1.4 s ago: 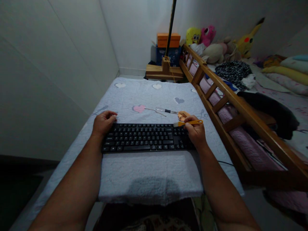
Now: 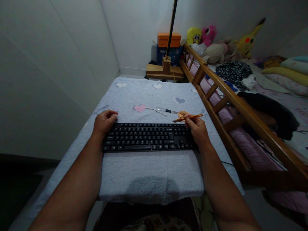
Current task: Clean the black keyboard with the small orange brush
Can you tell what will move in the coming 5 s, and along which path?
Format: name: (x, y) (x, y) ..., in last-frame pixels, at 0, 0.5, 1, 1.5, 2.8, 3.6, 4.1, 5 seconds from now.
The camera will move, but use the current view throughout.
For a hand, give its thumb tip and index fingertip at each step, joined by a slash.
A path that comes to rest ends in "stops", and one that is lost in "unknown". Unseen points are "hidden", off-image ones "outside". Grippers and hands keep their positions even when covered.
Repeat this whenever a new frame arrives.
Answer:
small orange brush: (188, 118) (184, 116) (185, 115) (190, 114) (195, 122) (197, 122) (194, 117) (181, 117)
right hand: (184, 118)/(181, 117) (181, 114)/(180, 116) (182, 114)/(180, 114) (186, 114)/(185, 116) (194, 119)/(193, 122) (196, 119)/(194, 122) (192, 115)/(190, 118) (178, 115)/(177, 117)

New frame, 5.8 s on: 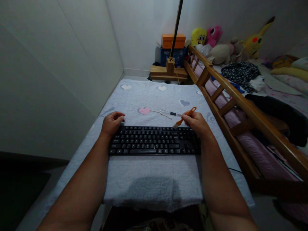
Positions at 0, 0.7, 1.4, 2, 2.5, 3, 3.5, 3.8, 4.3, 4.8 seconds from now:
small orange brush: (185, 117) (180, 118) (177, 119) (178, 119) (184, 118) (178, 119) (174, 120) (180, 118) (181, 119) (185, 119)
right hand: (181, 116)/(182, 118) (176, 116)/(177, 119) (173, 118)/(174, 121) (174, 119)/(175, 121) (181, 116)/(182, 118) (174, 117)/(175, 120) (171, 118)/(172, 121) (176, 117)/(176, 119) (179, 118)/(179, 121) (182, 117)/(182, 119)

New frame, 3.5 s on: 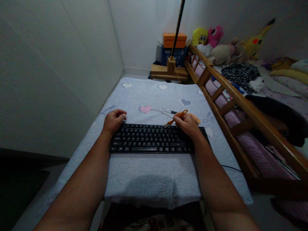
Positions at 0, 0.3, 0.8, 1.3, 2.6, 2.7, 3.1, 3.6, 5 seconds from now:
small orange brush: (176, 119) (181, 117) (182, 118) (186, 118) (174, 118) (175, 118) (173, 118) (173, 121) (157, 125)
right hand: (172, 117)/(173, 120) (178, 116)/(178, 118) (180, 117)/(180, 120) (183, 116)/(183, 118) (171, 117)/(170, 117) (170, 117)/(170, 118) (170, 117)/(169, 118) (169, 120)/(169, 123) (154, 127)/(153, 128)

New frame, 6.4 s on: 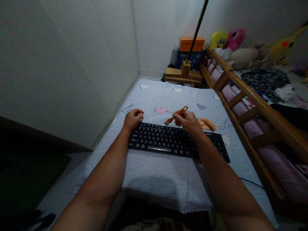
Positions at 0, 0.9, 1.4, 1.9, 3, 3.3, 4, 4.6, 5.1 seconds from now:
small orange brush: (176, 116) (179, 118) (185, 116) (185, 116) (181, 118) (185, 123) (181, 124) (176, 125) (173, 126)
right hand: (172, 114)/(173, 118) (176, 117)/(178, 121) (182, 114)/(182, 117) (183, 114)/(182, 116) (176, 116)/(178, 118) (181, 120)/(182, 123) (176, 122)/(177, 125) (173, 124)/(173, 127) (170, 125)/(170, 127)

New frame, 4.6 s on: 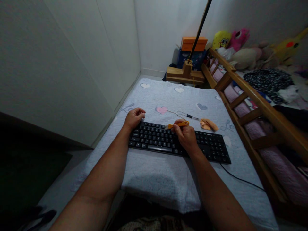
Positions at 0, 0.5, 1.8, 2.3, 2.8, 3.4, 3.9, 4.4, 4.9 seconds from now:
small orange brush: (177, 125) (174, 126) (173, 124) (171, 122) (151, 115) (154, 117) (154, 118) stops
left hand: (145, 114)/(145, 114) (145, 114)/(145, 114) (156, 120)/(160, 118) (162, 123)/(164, 125) (156, 116)/(157, 118) (156, 118)/(157, 117) (156, 120)/(158, 119) (159, 121)/(159, 122) (160, 119)/(158, 122)
right hand: (174, 124)/(173, 126) (171, 125)/(170, 126) (174, 126)/(174, 126) (172, 129)/(172, 123) (220, 120)/(221, 117) (232, 132)/(233, 130) (228, 133)/(229, 130) stops

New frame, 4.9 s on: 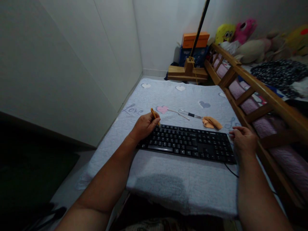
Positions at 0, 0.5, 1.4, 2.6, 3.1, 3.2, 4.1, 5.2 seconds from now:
small orange brush: (156, 118) (150, 117) (145, 121) (132, 115) (133, 115) (133, 115) (134, 111) (140, 115)
left hand: (159, 119)/(158, 121) (155, 117)/(155, 117) (147, 124)/(148, 125) (135, 118)/(137, 114) (136, 117)/(136, 107) (136, 118)/(135, 106) (137, 114)/(136, 111) (143, 118)/(143, 116)

